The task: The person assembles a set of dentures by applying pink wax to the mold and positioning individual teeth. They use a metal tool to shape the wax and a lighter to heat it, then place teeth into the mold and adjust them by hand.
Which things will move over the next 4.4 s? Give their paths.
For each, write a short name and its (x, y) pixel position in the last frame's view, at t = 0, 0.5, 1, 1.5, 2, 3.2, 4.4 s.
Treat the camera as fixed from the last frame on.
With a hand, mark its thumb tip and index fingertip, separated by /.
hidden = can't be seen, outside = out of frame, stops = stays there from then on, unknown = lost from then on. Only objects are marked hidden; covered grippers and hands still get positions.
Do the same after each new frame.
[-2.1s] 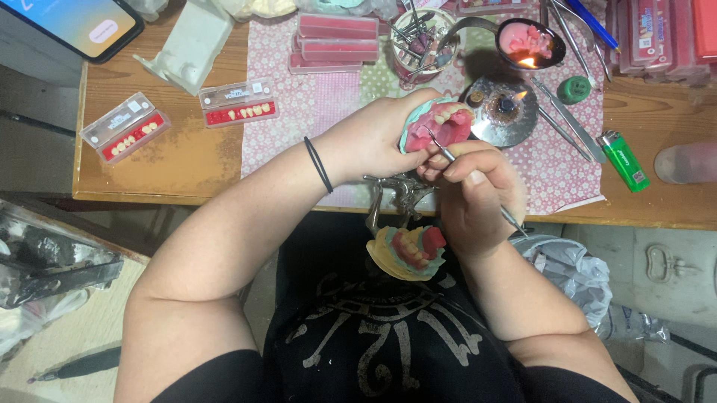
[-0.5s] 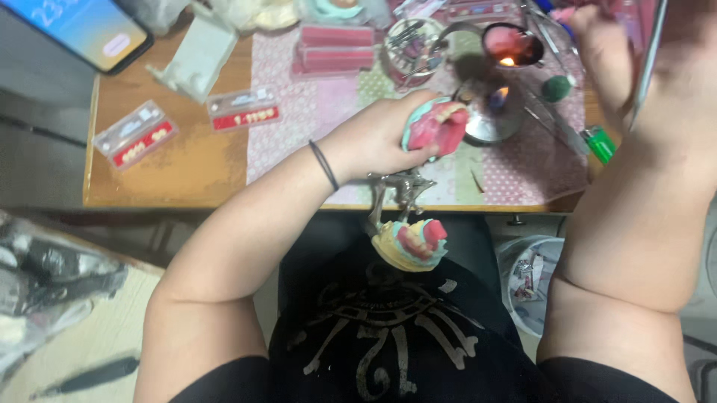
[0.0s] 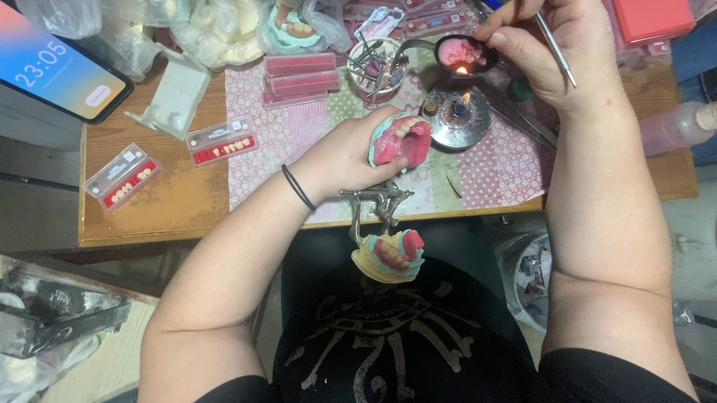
thin metal wax carver: (551, 40) (597, 42) (509, 118) (521, 119) stops
plastic alcohol torch bottle with pink liquid: (678, 128) (678, 128) (678, 128) (678, 128) (676, 127) (671, 130) (436, 178)
left hand: (406, 163)/(406, 131) (407, 164)/(408, 129) (407, 180)/(402, 142) (404, 175)/(398, 138) (406, 172)/(393, 143) (403, 171)/(390, 146) (404, 171)/(403, 132)
right hand: (493, 31)/(507, 28) (535, 17)/(558, 7) (530, 138)/(523, 134) (580, 137)/(589, 153) (678, 130)/outside (643, 128)/(682, 119) (408, 201)/(440, 147)

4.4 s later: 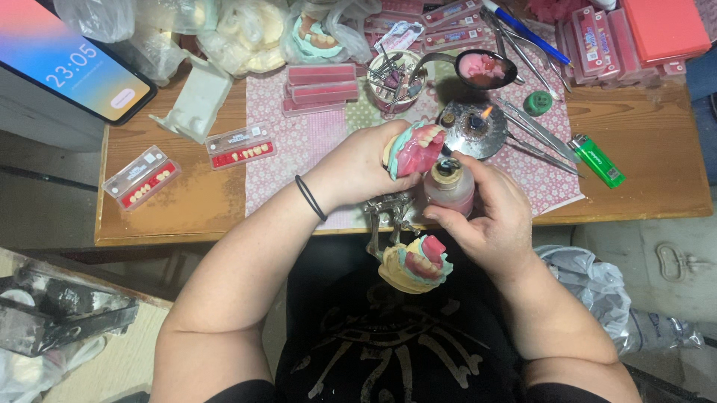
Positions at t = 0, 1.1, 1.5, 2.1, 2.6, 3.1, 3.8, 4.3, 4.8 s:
flat-handled metal scalpel: (540, 131) (540, 131) (540, 131) (580, 99) (460, 173) (438, 159) (432, 157) (429, 164) (432, 169)
plastic alcohol torch bottle with pink liquid: (449, 188) (685, 140) stops
right hand: (423, 209)/(456, 157) (631, 147)/(638, 149) (551, 134)/(550, 126) (596, 111)/(585, 98) (460, 177)/(450, 164) (424, 176)/(454, 177) (412, 178)/(450, 175) (414, 183)/(448, 179) (416, 182)/(446, 199)

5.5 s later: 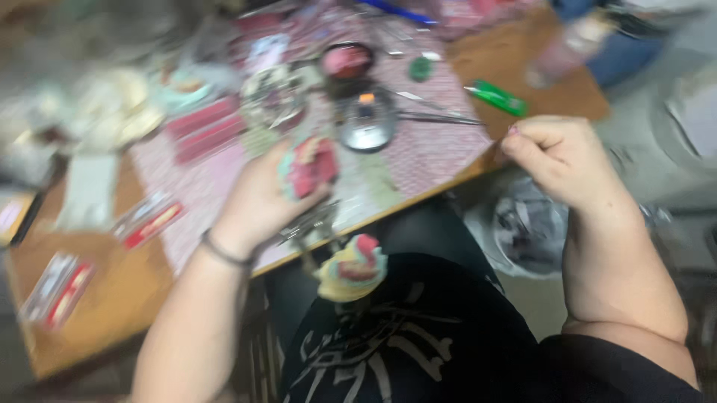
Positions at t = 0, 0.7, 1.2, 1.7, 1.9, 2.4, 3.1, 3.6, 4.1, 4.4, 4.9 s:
metal articulator with upper and lower denture molds: (322, 222) (225, 167) (265, 158) (267, 172) (253, 173) (263, 185) (285, 194) (279, 190) (260, 193) (294, 207) (315, 209)
flat-handled metal scalpel: (511, 165) (629, 164) (606, 123) (439, 69) (434, 87) (434, 87) (434, 87) (434, 87) (434, 87) (434, 87) (427, 80)
left hand: (329, 189)/(320, 161) (198, 136)/(209, 126) (253, 122)/(230, 115) (253, 132)/(223, 119) (244, 126)/(211, 109) (252, 157)/(227, 118) (230, 153)/(239, 159) (224, 170)/(227, 142) (239, 161)/(189, 128) (288, 173)/(246, 133) (309, 177)/(283, 141)
right hand: (504, 137)/(519, 160) (605, 175)/(617, 181) (596, 135)/(604, 128) (447, 72)/(429, 76) (383, 181)/(375, 129) (324, 253)/(298, 115) (327, 250)/(279, 141) (310, 242)/(276, 130) (347, 255)/(308, 155) (435, 87)/(437, 84) (442, 84)/(445, 72)

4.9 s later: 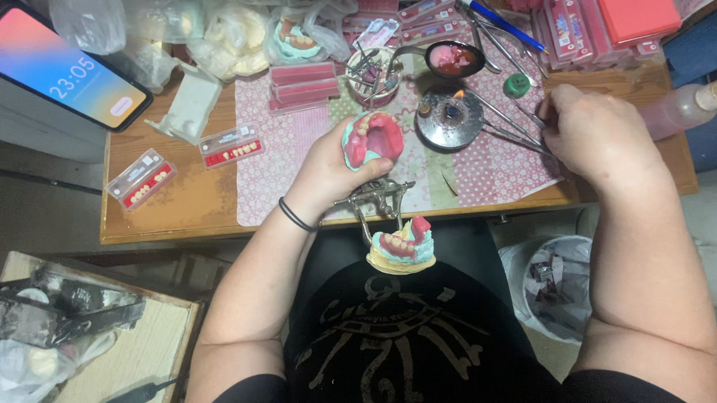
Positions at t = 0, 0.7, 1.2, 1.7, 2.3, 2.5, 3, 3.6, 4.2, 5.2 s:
metal articulator with upper and lower denture molds: (381, 196) (381, 198) (380, 199) (379, 202) (379, 201) (377, 202) (379, 201) (362, 180) (355, 130) (354, 128)
flat-handled metal scalpel: (536, 119) (383, 160) (380, 154) (370, 152) (365, 153) (365, 156) (364, 162) hidden hidden (542, 15)
left hand: (389, 165)/(379, 126) (393, 173)/(377, 130) (390, 169)/(379, 128) (384, 170)/(378, 125) (384, 169)/(379, 122) (385, 168)/(382, 119) (384, 169)/(380, 122) (372, 147)/(354, 100) (368, 101)/(346, 61) (361, 103)/(338, 63)
right hand: (550, 128)/(557, 118) (402, 171)/(405, 174) (365, 171)/(410, 170) (362, 168)/(408, 160) (359, 164)/(398, 161) (363, 164)/(396, 165) (365, 165)/(399, 170) (509, 71)/(550, 87) (532, 62)/(551, 45) (505, 33)/(503, 24)

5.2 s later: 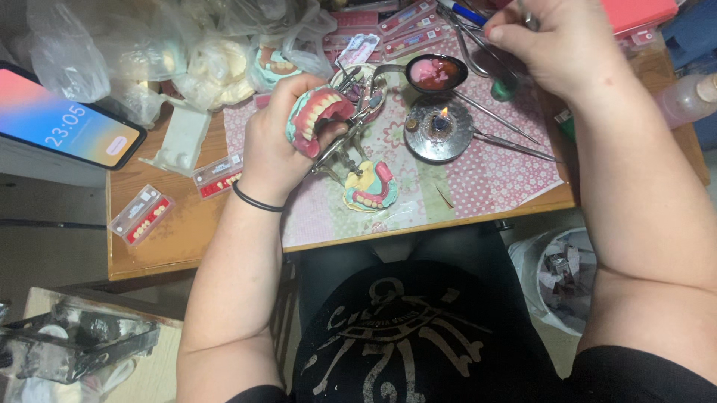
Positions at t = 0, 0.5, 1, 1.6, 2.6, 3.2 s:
metal articulator with upper and lower denture molds: (342, 151) (341, 150) (338, 152) (330, 161) (362, 193) (371, 198)
flat-handled metal scalpel: (527, 17) (504, 28) (510, 102) (503, 127) stops
left hand: (346, 125)/(319, 88) (346, 126)/(318, 86) (349, 131)/(314, 80) (340, 132)/(312, 90) (331, 151)/(337, 151) (330, 162)/(340, 161)
right hand: (490, 37)/(488, 28) (470, 46)/(469, 49) (530, 102)/(519, 96) (388, 223)/(404, 160) (370, 256)/(367, 142) (376, 256)/(369, 150)

